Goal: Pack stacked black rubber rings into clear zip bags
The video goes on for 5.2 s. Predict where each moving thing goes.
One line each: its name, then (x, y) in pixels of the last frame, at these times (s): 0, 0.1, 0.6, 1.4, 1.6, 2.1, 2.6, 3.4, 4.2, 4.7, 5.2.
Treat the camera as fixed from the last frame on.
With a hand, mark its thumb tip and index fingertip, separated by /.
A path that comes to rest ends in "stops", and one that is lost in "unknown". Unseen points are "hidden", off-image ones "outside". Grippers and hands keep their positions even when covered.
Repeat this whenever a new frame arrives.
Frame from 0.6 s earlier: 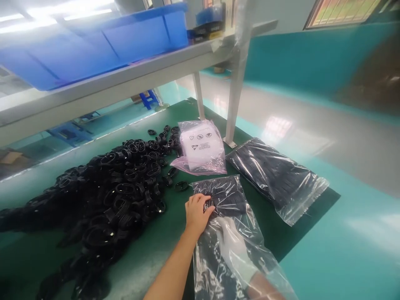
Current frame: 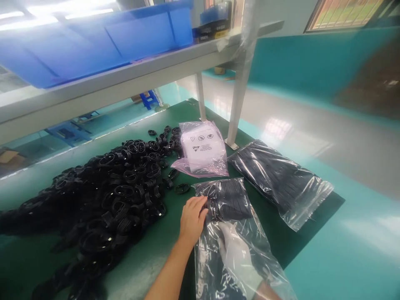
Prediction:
clear zip bag partly filled with rings: (230, 238) (229, 234) (230, 231) (242, 238) (241, 237) (248, 238) stops
stack of black rubber rings: hidden hidden hidden hidden hidden hidden (152, 248) (179, 240) outside outside outside
left hand: (208, 210)/(210, 198) (215, 211)/(218, 195) (197, 204)/(199, 199) (200, 219)/(199, 218) (206, 216)/(203, 213) (141, 257)/(144, 253) (132, 286)/(143, 270) outside/(137, 295) outside outside outside/(118, 285)
right hand: (224, 237)/(219, 223) (225, 236)/(221, 222) (229, 236)/(225, 225) (231, 242)/(223, 232) (228, 238)/(219, 226) unknown

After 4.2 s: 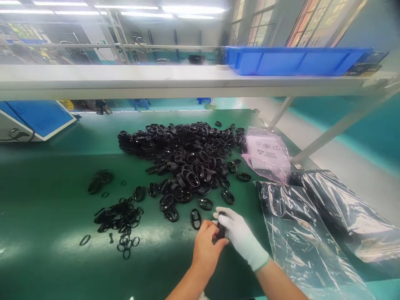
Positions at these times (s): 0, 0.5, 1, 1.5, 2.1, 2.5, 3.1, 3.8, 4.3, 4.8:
stack of black rubber rings: (222, 225) (211, 238) (223, 231) (216, 230) stops
black oval rubber ring: (196, 219) (196, 219) (197, 220) (211, 232) hidden hidden hidden hidden hidden hidden
black oval rubber ring: (206, 204) (206, 204) (206, 204) (206, 204) (206, 204) (201, 210) (209, 235) hidden hidden hidden
left hand: (224, 240)/(220, 240) (203, 232)/(213, 222) (194, 229)/(192, 208) (213, 250)/(211, 221) (216, 233)/(207, 215) (205, 223)/(201, 204) (210, 253)/(209, 222) (213, 253)/(210, 221) (217, 248)/(213, 220) (213, 252)/(210, 220)
right hand: (222, 217)/(218, 210) (214, 246)/(207, 230) (221, 241)/(222, 222) (219, 231)/(218, 223) (216, 235)/(216, 223) stops

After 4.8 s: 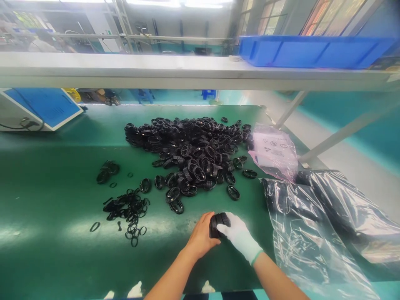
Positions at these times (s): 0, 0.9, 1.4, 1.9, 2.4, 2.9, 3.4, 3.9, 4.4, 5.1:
black oval rubber ring: hidden (200, 211) (205, 223) (207, 227) hidden hidden hidden hidden hidden hidden
black oval rubber ring: (177, 206) (177, 206) (177, 206) (177, 206) (192, 220) (203, 230) hidden hidden hidden hidden
left hand: (218, 243)/(215, 213) (195, 223)/(200, 219) (202, 236)/(205, 210) (210, 246)/(209, 217) (193, 217)/(192, 219) (204, 210)/(196, 221) (205, 212)/(201, 222) (207, 248)/(207, 215) (209, 250)/(206, 217) (203, 240)/(205, 216)
right hand: (221, 225)/(222, 215) (218, 227)/(221, 218) (218, 226)/(222, 218) (215, 227)/(223, 219) (213, 229)/(223, 219) (214, 229)/(222, 219) (210, 229)/(225, 216) (210, 230)/(224, 216) (211, 233)/(227, 212) (208, 231)/(226, 212)

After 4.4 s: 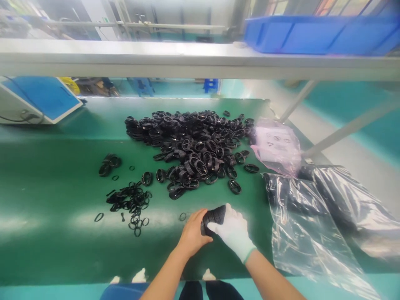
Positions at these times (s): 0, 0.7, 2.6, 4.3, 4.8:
clear zip bag partly filled with rings: (303, 225) (303, 225) (311, 217) (307, 212) (307, 220)
stack of black rubber rings: (214, 220) (218, 215) (308, 286) (303, 210) (306, 215)
left hand: (210, 241)/(207, 211) (204, 233)/(206, 210) (314, 248)/(313, 251) (310, 216)/(327, 216) (288, 219)/(284, 230)
right hand: (212, 225)/(228, 205) (209, 223)/(227, 206) outside/(342, 275) unknown

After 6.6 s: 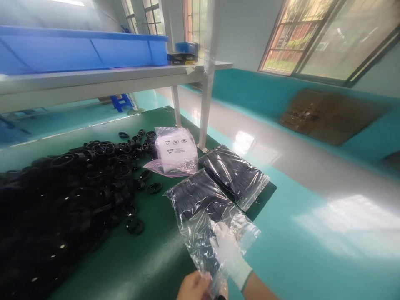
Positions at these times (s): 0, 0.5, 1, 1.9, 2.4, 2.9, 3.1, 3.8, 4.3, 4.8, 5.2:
stack of black rubber rings: (134, 225) (134, 225) (134, 225) (134, 225) (129, 263) (123, 269) (127, 276) outside (130, 285) (123, 290) (124, 292)
black oval rubber ring: hidden hidden outside outside outside (95, 294) outside outside outside outside hidden

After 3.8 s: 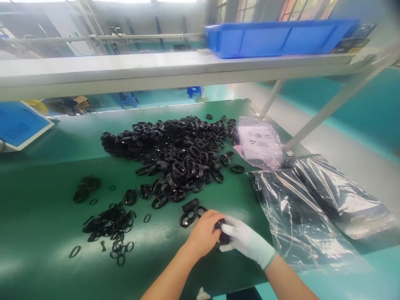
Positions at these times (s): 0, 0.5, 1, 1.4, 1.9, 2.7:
stack of black rubber rings: (223, 232) (223, 220) (218, 220) stops
black oval rubber ring: (201, 212) (210, 214) (213, 218) hidden hidden hidden
black oval rubber ring: (188, 219) (188, 219) (188, 219) (188, 219) (195, 222) (206, 226)
left hand: (214, 228)/(223, 214) (208, 220)/(211, 212) (215, 221)/(215, 212) (215, 221)/(215, 217) (199, 222)/(200, 209) (208, 236)/(206, 216)
right hand: (228, 225)/(220, 219) (220, 218)/(220, 214) (219, 217)/(215, 214) (219, 216)/(217, 211) (218, 227)/(217, 217) (218, 225)/(217, 217)

